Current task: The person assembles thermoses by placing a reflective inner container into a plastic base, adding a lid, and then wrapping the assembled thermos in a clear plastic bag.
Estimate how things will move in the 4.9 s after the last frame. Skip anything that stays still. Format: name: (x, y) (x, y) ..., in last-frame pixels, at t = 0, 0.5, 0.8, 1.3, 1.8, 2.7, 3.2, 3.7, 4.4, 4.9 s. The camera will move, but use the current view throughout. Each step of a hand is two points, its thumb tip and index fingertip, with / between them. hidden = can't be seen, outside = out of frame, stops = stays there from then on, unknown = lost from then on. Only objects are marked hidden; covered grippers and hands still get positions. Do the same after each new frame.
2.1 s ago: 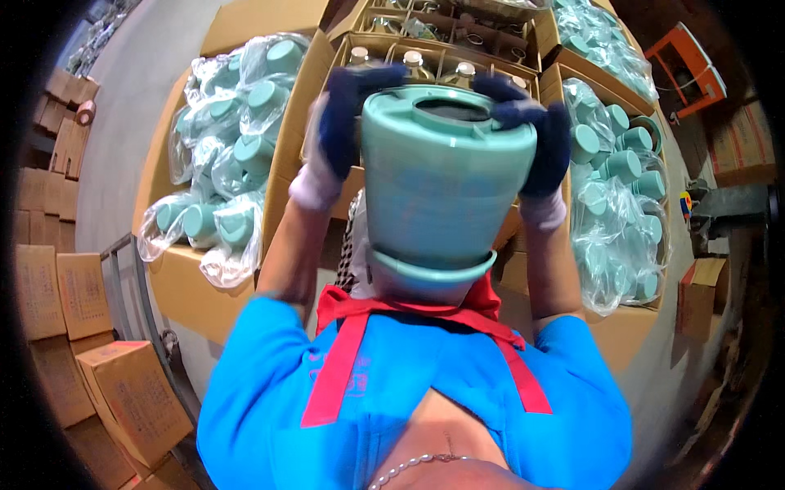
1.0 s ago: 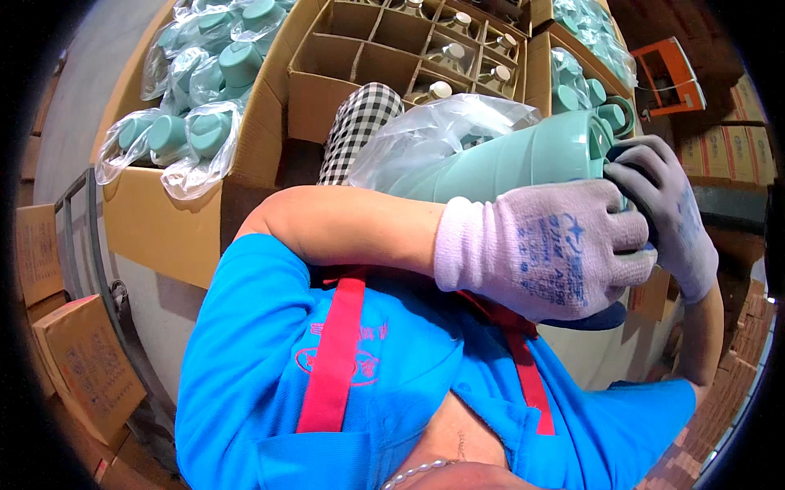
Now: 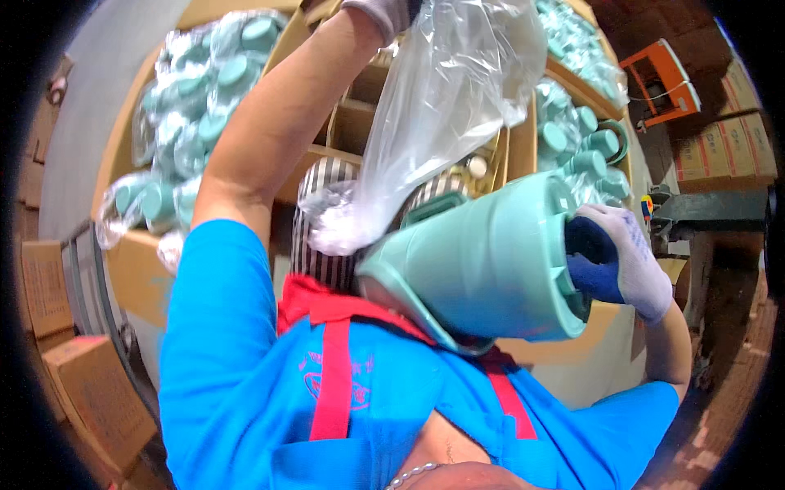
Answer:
mint green thermos: (472, 263) (422, 198) (422, 198) (399, 190) (378, 216) (110, 137) (174, 79) hidden hidden hidden
clear plastic bag: (442, 98) (428, 53) (389, 78) (380, 158) (375, 168) (150, 110) (175, 93) hidden hidden hidden
ice pop in printed wrapper: hidden hidden hidden (401, 19) (401, 19) (401, 19) (401, 19) (411, 22) (433, 121) (450, 204)
left hand: outside (314, 69)/(326, 64) (308, 187)/(307, 159) (351, 284)/(348, 276) (330, 266)/(331, 247) (97, 155)/(72, 146) (156, 85)/(152, 74) (403, 14)/(401, 13) (411, 56)/(425, 55) (392, 195)/(412, 176)
right hand: (569, 254)/(576, 226) (513, 92)/(495, 80) (491, 133)/(479, 111) (441, 208)/(428, 187) (436, 220)/(425, 188) (144, 171)/(147, 162) (379, 116)/(384, 106) (402, 131)/(414, 120) (417, 176)/(408, 158) (432, 250)/(422, 226)

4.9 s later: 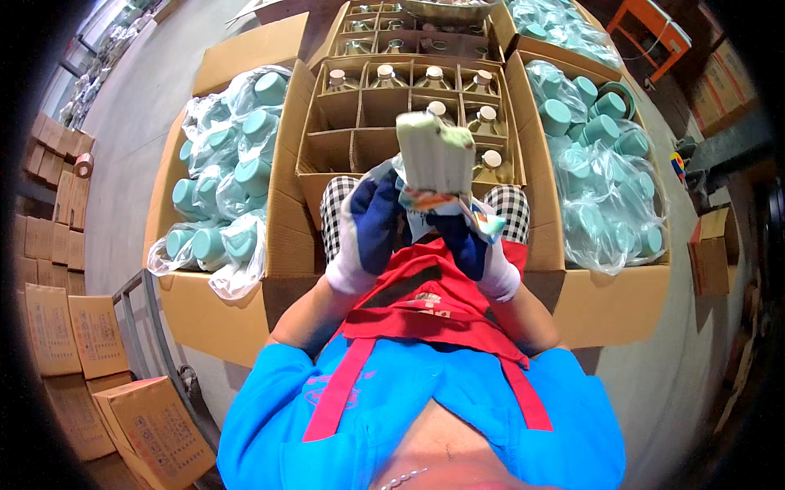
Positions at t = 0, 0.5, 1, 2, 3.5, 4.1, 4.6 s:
ice pop in printed wrapper: (435, 171) (464, 409) (421, 116) (388, 46) (401, 42) stops
clear plastic bag: hidden hidden hidden hidden (209, 228) (211, 203) (197, 213)
left hand: (388, 179)/(404, 162) (421, 289)/(437, 262) (368, 81)/(380, 65) (390, 51)/(381, 41) (188, 220)/(189, 223) (217, 201)/(221, 184) (209, 216)/(211, 211)
right hand: (438, 222)/(425, 203) (479, 365)/(458, 332) (459, 154)/(445, 131) (419, 142)/(420, 127) (431, 176)/(431, 165) (439, 178)/(434, 169) (426, 186)/(427, 174)

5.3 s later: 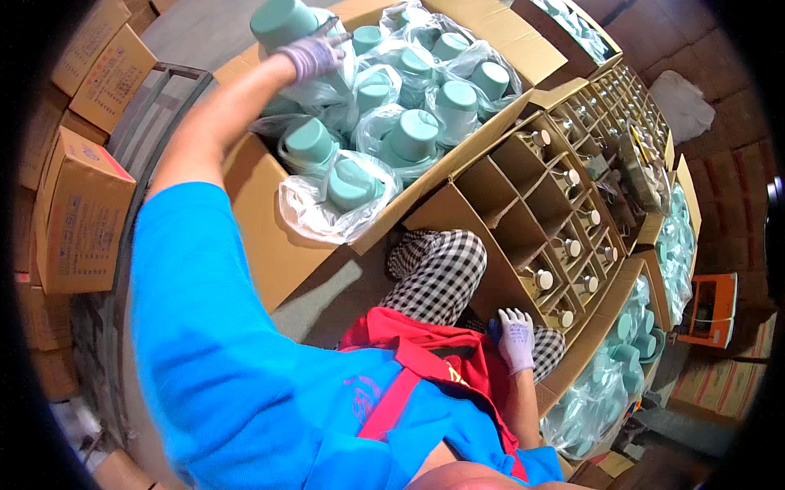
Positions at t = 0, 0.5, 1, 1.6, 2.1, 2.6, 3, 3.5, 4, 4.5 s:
mint green thermos shell: (300, 49) (329, 68) (381, 58) (571, 355) (601, 416) (592, 425) (558, 351) (556, 319) (541, 321) (533, 328)
clear plastic bag: (316, 80) (333, 90) (394, 59) (546, 369) (593, 446) (670, 424) (437, 350) hidden hidden hidden
mint green thermos base cap: hidden hidden hidden (653, 321) (663, 382) (657, 388) (624, 329) (638, 298) (637, 268) (596, 264)
left hand: (323, 67)/(329, 66) (340, 67)/(345, 60) outside (476, 432)/(525, 397) (642, 354)/(693, 296) (708, 395)/(714, 378) (424, 365)/(429, 356) (635, 276)/(638, 270) (630, 259)/(644, 236) (576, 130)/(572, 120)
right hand: (504, 327)/(502, 310) (491, 314)/(495, 303) (503, 305)/(504, 290) (580, 365)/(594, 344) (583, 383)/(641, 385) (738, 361)/(741, 326) (634, 318)/(625, 306) (632, 302)/(631, 281) (632, 300)/(634, 280) (607, 268)/(608, 261)

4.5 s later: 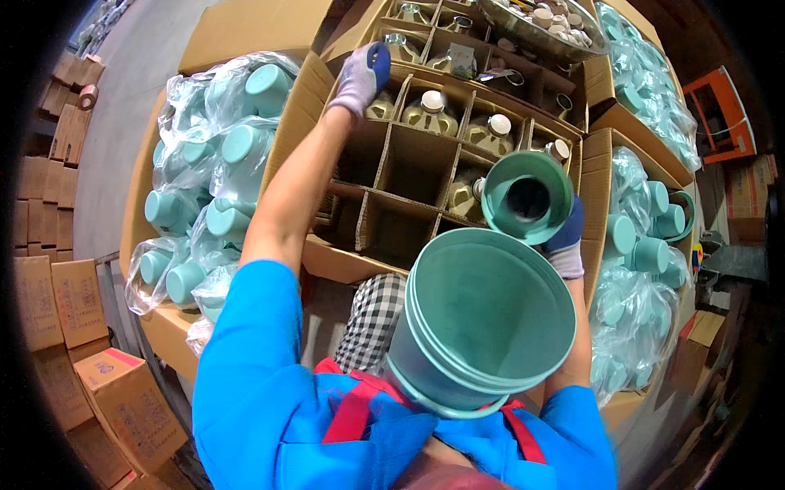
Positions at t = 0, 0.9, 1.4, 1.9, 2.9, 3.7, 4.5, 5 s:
mint green thermos shell: (478, 325) (424, 410) (488, 407) (507, 223) (431, 224) stops
clear plastic bag: hidden outside outside (409, 304) (381, 214) stops
mint green thermos base cap: (527, 198) (512, 250) (495, 296) stops
reflective glass inner flask: (377, 105) (499, 377) hidden hidden hidden hidden hidden hidden
left hand: (386, 53)/(378, 43) outside/(651, 357) (341, 418)/(353, 407) (358, 179)/(370, 153) (475, 275)/(484, 247) (523, 326)/(520, 269) outside outside/(310, 481)
right hand: (551, 190)/(550, 177) (561, 389)/(569, 289) (583, 433)/(603, 390) (609, 259)/(611, 237) (590, 223)/(575, 203) (465, 437)/(500, 411) outside outside

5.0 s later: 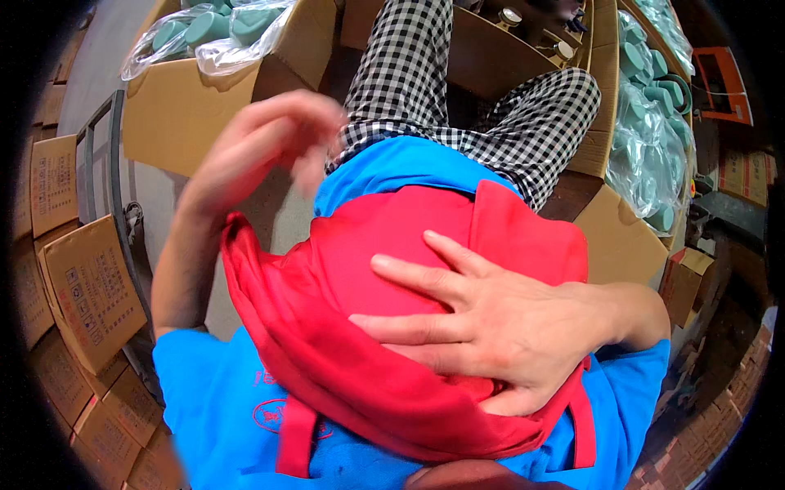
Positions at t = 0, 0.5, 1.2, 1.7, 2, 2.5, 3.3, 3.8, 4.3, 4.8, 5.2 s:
left hand: (295, 133)/(336, 125) (391, 53)/(388, 64) (406, 25)/(400, 41) (428, 30)/(426, 42) (325, 107)/(335, 84) (367, 93)/(385, 64) (317, 115)/(314, 91) (401, 132)/(408, 125) (367, 322)/(392, 297) (366, 308)/(382, 289) (365, 143)/(416, 123)
right hand: (463, 395)/(375, 350) (438, 416)/(359, 364) (480, 411)/(408, 347) (426, 117)/(415, 102) (415, 81)/(413, 91) (419, 88)/(417, 96) (441, 64)/(436, 65) (432, 86)/(426, 89) (435, 250)/(387, 228) (494, 178)/(433, 171) (546, 176)/(541, 148)

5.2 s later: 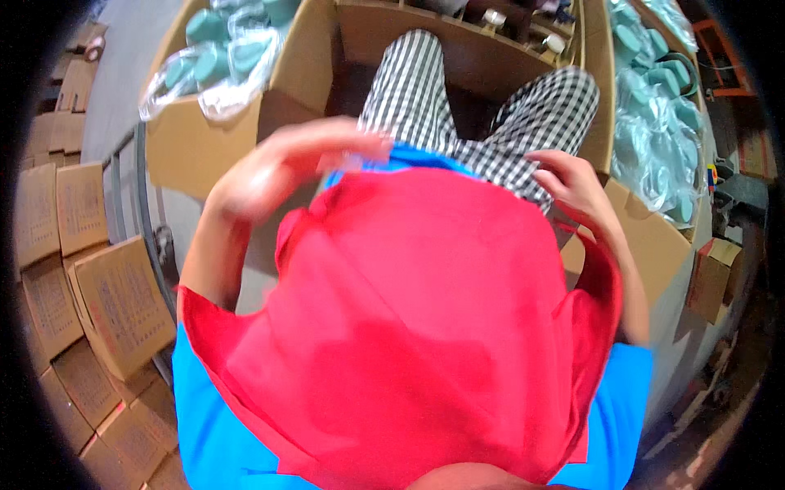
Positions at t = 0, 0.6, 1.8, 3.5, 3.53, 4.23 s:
left hand: (323, 176)/(375, 148) (393, 145)/(417, 118) outside unknown
right hand: (536, 176)/(530, 148) (509, 182)/(496, 137) outside unknown

